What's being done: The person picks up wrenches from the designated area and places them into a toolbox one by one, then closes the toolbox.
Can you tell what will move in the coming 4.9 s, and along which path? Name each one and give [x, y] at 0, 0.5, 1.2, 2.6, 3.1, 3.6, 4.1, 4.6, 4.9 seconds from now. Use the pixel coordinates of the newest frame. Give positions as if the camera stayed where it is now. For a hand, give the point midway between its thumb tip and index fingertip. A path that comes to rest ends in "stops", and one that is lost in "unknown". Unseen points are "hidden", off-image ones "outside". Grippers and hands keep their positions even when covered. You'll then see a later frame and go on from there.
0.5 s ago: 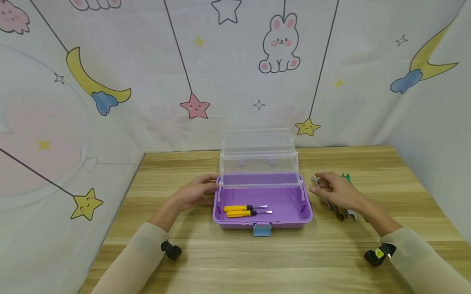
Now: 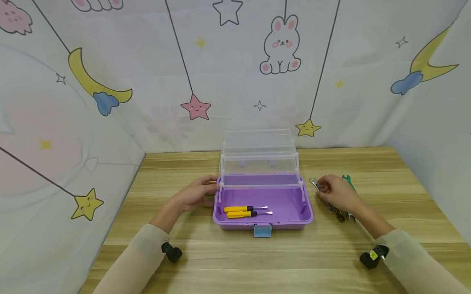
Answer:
small silver wrench: [322, 194] [321, 193] [319, 192] [322, 180] [315, 173] [290, 172] [276, 172] [269, 176] [269, 177]
right hand: [311, 187] [311, 188] [310, 188] [312, 180] [306, 174] [286, 175] [270, 174] [263, 177] [263, 177]

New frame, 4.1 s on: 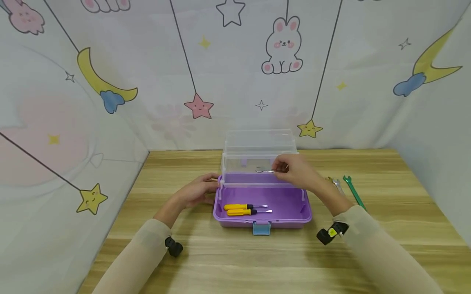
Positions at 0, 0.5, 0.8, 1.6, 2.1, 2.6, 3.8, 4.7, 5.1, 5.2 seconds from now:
small silver wrench: [276, 171] [269, 175] [269, 176] stops
gold wrench: [337, 197] [337, 197] [337, 197] [337, 197] [337, 197] [337, 197] [337, 199] [328, 200] stops
right hand: [270, 173] [263, 176] [263, 176] [263, 176] [267, 176] [294, 174] [326, 189] [316, 193] stops

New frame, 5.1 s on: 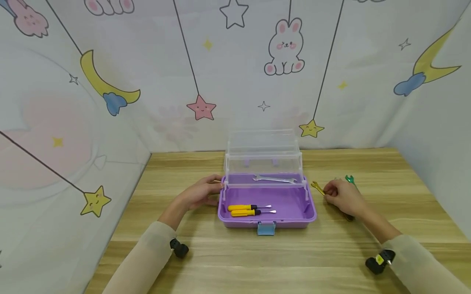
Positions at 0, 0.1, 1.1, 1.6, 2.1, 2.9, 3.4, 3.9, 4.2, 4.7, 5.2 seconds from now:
gold wrench: [331, 199] [331, 199] [330, 197] [331, 196] [332, 194] [334, 180] [331, 170] [320, 163] [309, 162] [292, 162] [279, 167]
right hand: [318, 193] [318, 193] [318, 194] [319, 193] [319, 190] [322, 179] [318, 170] [309, 163] [299, 162] [283, 164] [270, 168]

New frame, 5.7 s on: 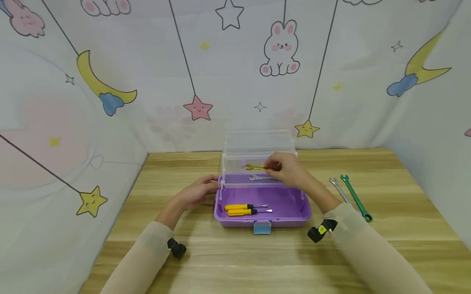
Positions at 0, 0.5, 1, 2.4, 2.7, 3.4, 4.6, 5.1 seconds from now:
right hand: [261, 170] [258, 175] [257, 177] [274, 174] [290, 172] [318, 171] [330, 193] [328, 194]

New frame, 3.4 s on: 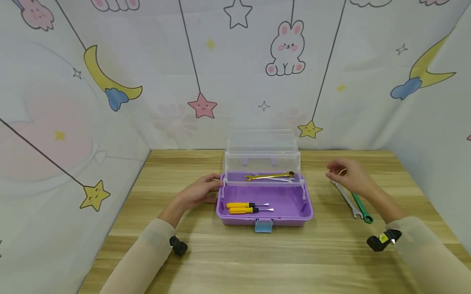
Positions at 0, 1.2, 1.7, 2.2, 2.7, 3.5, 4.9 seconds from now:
right hand: [321, 171] [331, 193] [329, 194] stops

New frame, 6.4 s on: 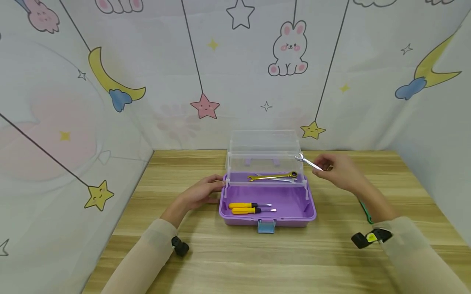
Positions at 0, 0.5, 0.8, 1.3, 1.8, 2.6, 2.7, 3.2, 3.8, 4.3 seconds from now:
large silver wrench: [322, 170] [305, 164] [295, 163] [281, 167] [275, 172] [274, 174] stops
right hand: [307, 169] [294, 165] [286, 164] [272, 167] [266, 173] [265, 176] [265, 176] [265, 177] [270, 174] [300, 169]

